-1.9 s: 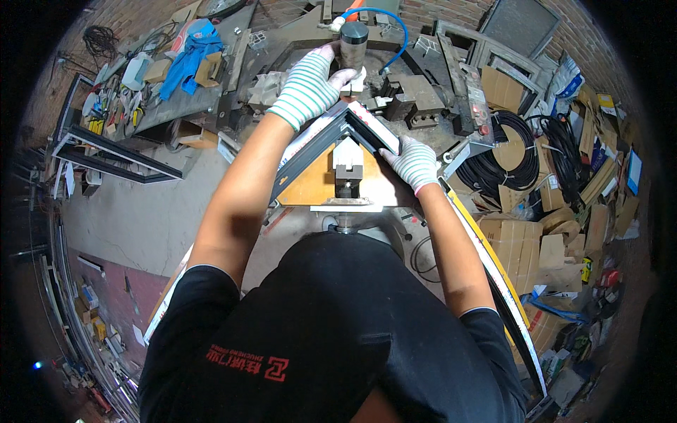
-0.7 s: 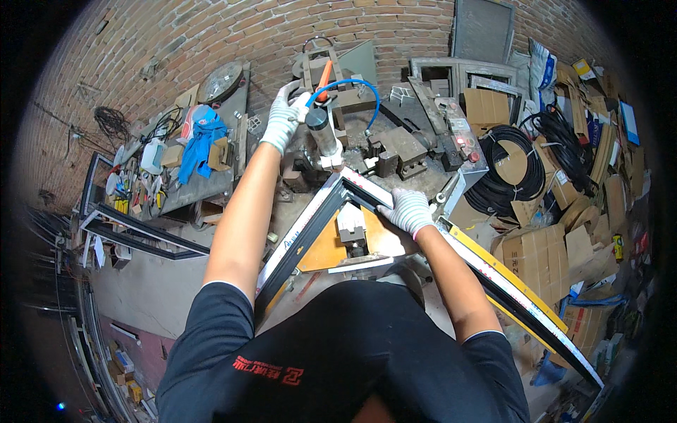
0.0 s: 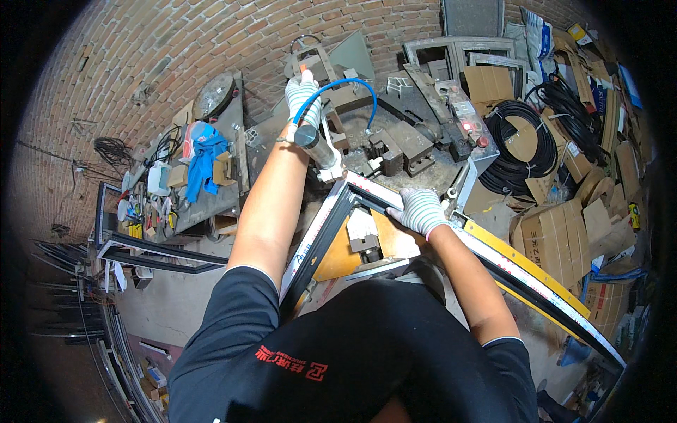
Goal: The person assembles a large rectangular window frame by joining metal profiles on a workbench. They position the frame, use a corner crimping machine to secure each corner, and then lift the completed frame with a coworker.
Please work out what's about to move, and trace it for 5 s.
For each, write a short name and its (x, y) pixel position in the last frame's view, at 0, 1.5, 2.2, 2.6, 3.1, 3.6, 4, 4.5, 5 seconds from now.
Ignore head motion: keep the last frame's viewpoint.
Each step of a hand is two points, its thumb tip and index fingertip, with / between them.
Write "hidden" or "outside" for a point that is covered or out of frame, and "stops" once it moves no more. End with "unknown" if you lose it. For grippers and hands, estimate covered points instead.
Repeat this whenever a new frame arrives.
left hand: (306, 70)/(310, 75) (346, 136)/(338, 138) (332, 162)/(316, 146) (331, 239)/(316, 233) (333, 240)/(322, 230) (330, 238)/(320, 229) (327, 243)/(318, 227) (323, 240)/(314, 231) (322, 237)/(312, 228)
right hand: (390, 212)/(406, 202) (391, 210)/(410, 200) (392, 212)/(412, 202) (402, 218)/(414, 200) (410, 224)/(410, 204) stops

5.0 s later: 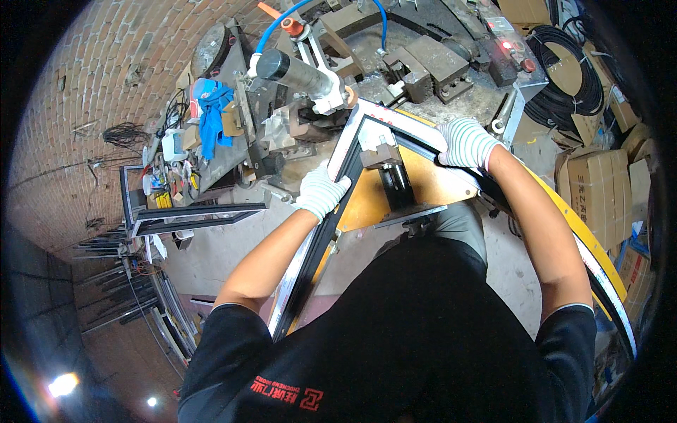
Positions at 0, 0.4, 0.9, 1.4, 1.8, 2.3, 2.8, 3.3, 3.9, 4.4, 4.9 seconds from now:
large black metal window frame with white protective film: (362, 110) (362, 111) (367, 110) (373, 109) (374, 108) (371, 107) (369, 106) (367, 110) (366, 118) (375, 126) (377, 122)
pneumatic clamp swing arm with orange lever and blue hose: (307, 78) (307, 78) (307, 78) (307, 78) (307, 78) (307, 78) (307, 78) (305, 79) (255, 84) stops
left hand: (345, 179)/(334, 169) (348, 178)/(338, 165) (352, 176)/(341, 165) (357, 176)/(340, 162) (358, 177)/(339, 163) (356, 173)/(339, 161) (359, 165)/(342, 163) (340, 91)/(303, 79) (335, 195)/(317, 185) (345, 201)/(324, 191) (350, 196)/(328, 193)
right hand: (443, 158)/(442, 139) (444, 157)/(444, 140) (446, 158)/(452, 140) (448, 159)/(453, 135) (448, 160)/(451, 136) (447, 154)/(456, 131) (441, 149)/(454, 128) (434, 152)/(449, 135) (458, 107)/(457, 87) (493, 18)/(492, 1) (487, 5)/outside

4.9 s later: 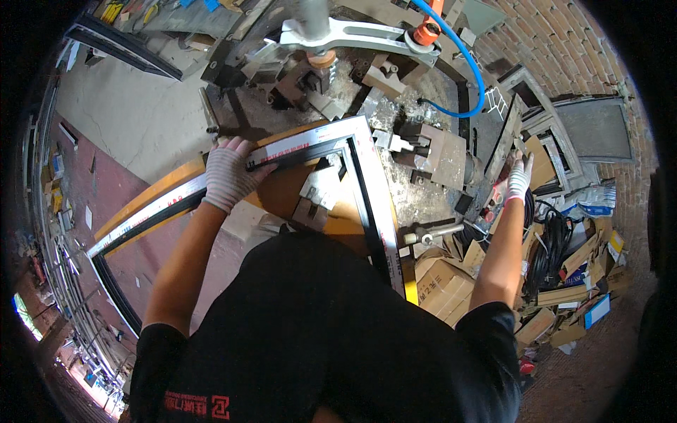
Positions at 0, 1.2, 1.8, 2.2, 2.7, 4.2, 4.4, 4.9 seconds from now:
large black metal window frame with white protective film: (351, 133) (85, 274) (122, 347) (93, 373) (111, 376) (121, 372) (129, 378) (137, 385)
right hand: (519, 155)/(528, 153) (122, 209)/(126, 146) unknown

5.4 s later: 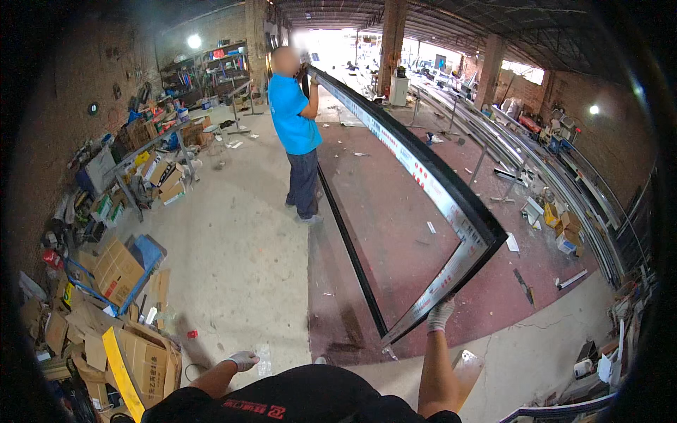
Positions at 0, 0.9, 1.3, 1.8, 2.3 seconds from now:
large black metal window frame with white protective film: (391, 206) (385, 215) (384, 217) (378, 216) (378, 216)
left hand: (261, 360)/(254, 360) (255, 370)/(249, 369) (266, 365)/(259, 366) (282, 373)/(274, 371) (288, 372)/(279, 368)
right hand: (452, 294)/(442, 286) (417, 322)/(418, 315) (418, 329)/(418, 326) (410, 363)/(414, 360) (453, 379)/(466, 376)

